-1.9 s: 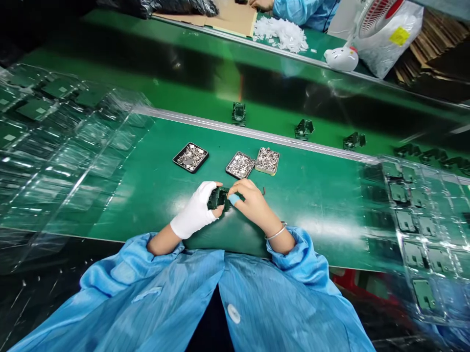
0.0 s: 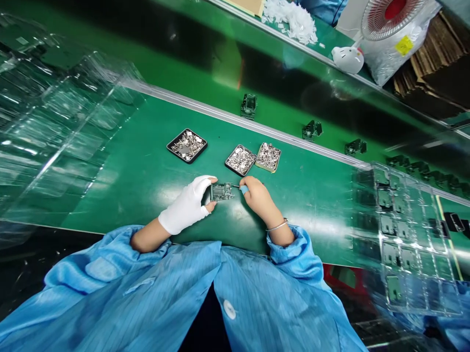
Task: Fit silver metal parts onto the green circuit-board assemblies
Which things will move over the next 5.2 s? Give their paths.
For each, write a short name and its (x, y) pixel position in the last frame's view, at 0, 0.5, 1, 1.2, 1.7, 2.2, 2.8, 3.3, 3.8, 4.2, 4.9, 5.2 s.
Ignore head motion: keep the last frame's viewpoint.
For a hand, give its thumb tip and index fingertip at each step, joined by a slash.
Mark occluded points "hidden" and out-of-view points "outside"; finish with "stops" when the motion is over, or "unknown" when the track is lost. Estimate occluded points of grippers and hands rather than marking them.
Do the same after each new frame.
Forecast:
green circuit-board assembly: (221, 192) (221, 194) (220, 194) (220, 193) (219, 194) (219, 197) (219, 199) (219, 197) (222, 186) (222, 195) (221, 196) (200, 80)
thin black L-shaped hex key: (239, 187) (247, 191) hidden hidden hidden (249, 192) (248, 195) (256, 190) (264, 185) stops
right hand: (247, 190)/(237, 188) (242, 194)/(233, 192) (245, 198)/(233, 196) (245, 199)/(232, 196) (244, 199)/(231, 197) (245, 201)/(233, 201) (243, 204)/(233, 203) (244, 202)/(233, 199) (227, 196)/(223, 192) (275, 162)/(267, 159) (240, 191)/(234, 191) (237, 186)/(233, 188)

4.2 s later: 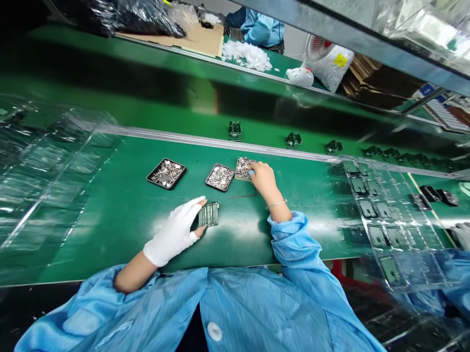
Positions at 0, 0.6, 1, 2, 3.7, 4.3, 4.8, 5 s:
green circuit-board assembly: (209, 214) (208, 214) (186, 120) stops
green circuit-board assembly: hidden hidden hidden hidden hidden (29, 113) outside (120, 135)
left hand: (205, 225)/(207, 201) (204, 205)/(203, 207) stops
right hand: (252, 173)/(246, 171) (221, 205)/(214, 207) (217, 201)/(213, 204) (212, 205)/(211, 202) (218, 213)/(210, 202) (222, 208)/(213, 205) (220, 201)/(214, 198) (205, 203)/(201, 186)

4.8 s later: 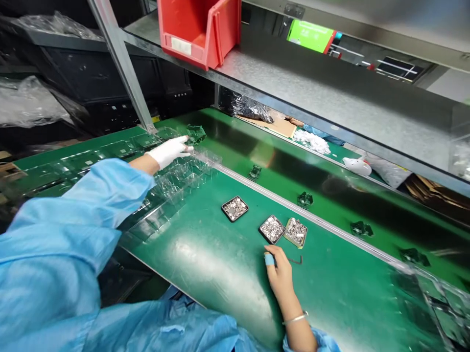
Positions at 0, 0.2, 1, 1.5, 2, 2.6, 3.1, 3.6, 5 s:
green circuit-board assembly: (195, 134) (233, 180) (258, 267) (260, 266) (260, 266) (260, 266) (260, 266) (260, 266) (254, 269)
left hand: (190, 149)/(193, 140) (219, 193)/(226, 179) (239, 214)/(235, 218) (232, 202)/(228, 204) (232, 203)/(226, 206) (245, 224)/(241, 228) (259, 275)/(249, 278) (258, 289)/(244, 294) (257, 277)/(260, 259)
right hand: (268, 256)/(263, 250) (258, 252)/(260, 234) (268, 271)/(254, 252) (270, 263)/(262, 245) (269, 258)/(263, 245) (269, 255)/(264, 245) (262, 282)/(259, 278) (258, 291)/(255, 293) (266, 272)/(262, 270)

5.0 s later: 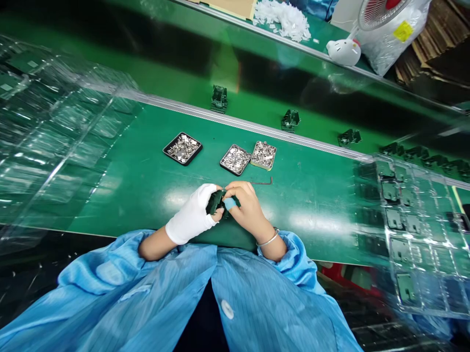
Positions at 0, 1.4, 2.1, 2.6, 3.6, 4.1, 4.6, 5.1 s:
left hand: (222, 206)/(222, 191) (221, 197)/(225, 187) (216, 197)/(214, 177) (204, 184)/(209, 175) (219, 205)/(219, 175) (224, 202)/(221, 183) (215, 193)/(215, 195) (213, 192)/(213, 195)
right hand: (230, 200)/(225, 200) (233, 196)/(227, 196) (241, 166)/(233, 165) (247, 164)/(241, 160) (233, 187)/(232, 190) (233, 188)/(227, 190) (230, 195)/(218, 193) (228, 195)/(218, 194)

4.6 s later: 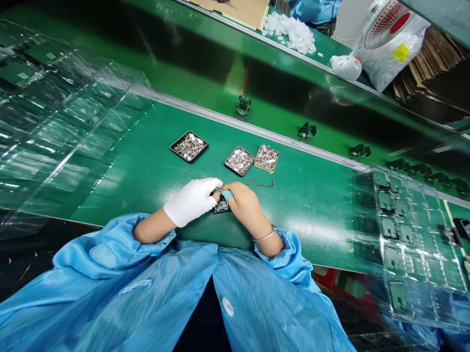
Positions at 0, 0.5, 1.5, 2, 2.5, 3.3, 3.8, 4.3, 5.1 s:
thin black L-shaped hex key: (259, 185) (259, 185) (248, 191) (248, 194) (249, 201) (252, 194) (254, 189) stops
left hand: (218, 192)/(218, 194) (216, 192)/(215, 195) (216, 204)/(217, 186) (216, 205)/(217, 188) (217, 205)/(217, 187) (218, 203)/(220, 181) (219, 207)/(217, 178) (231, 187)/(226, 191) (225, 188)/(228, 186)
right hand: (232, 196)/(221, 193) (230, 195)/(220, 194) (242, 195)/(235, 195) (240, 199)/(232, 197) (240, 204)/(232, 201) (248, 179)/(242, 179) (273, 165)/(268, 164) (233, 180)/(229, 178) (230, 190)/(227, 191)

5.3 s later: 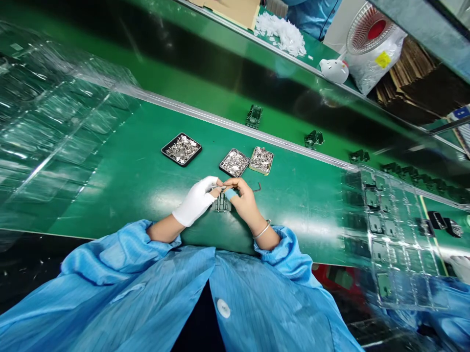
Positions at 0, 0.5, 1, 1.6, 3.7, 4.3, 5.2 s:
green circuit-board assembly: (222, 201) (222, 201) (223, 183) (191, 89) (202, 94) stops
left hand: (221, 188)/(221, 186) (204, 177)/(202, 165) (220, 192)/(219, 173) (198, 86)/(183, 77) (179, 170)/(182, 173) (177, 145)/(176, 149) (221, 194)/(214, 195)
right hand: (226, 191)/(225, 188) (240, 184)/(236, 178) (229, 190)/(233, 173) (226, 204)/(225, 185) (209, 214)/(207, 185) (218, 209)/(217, 184) (223, 200)/(218, 199)

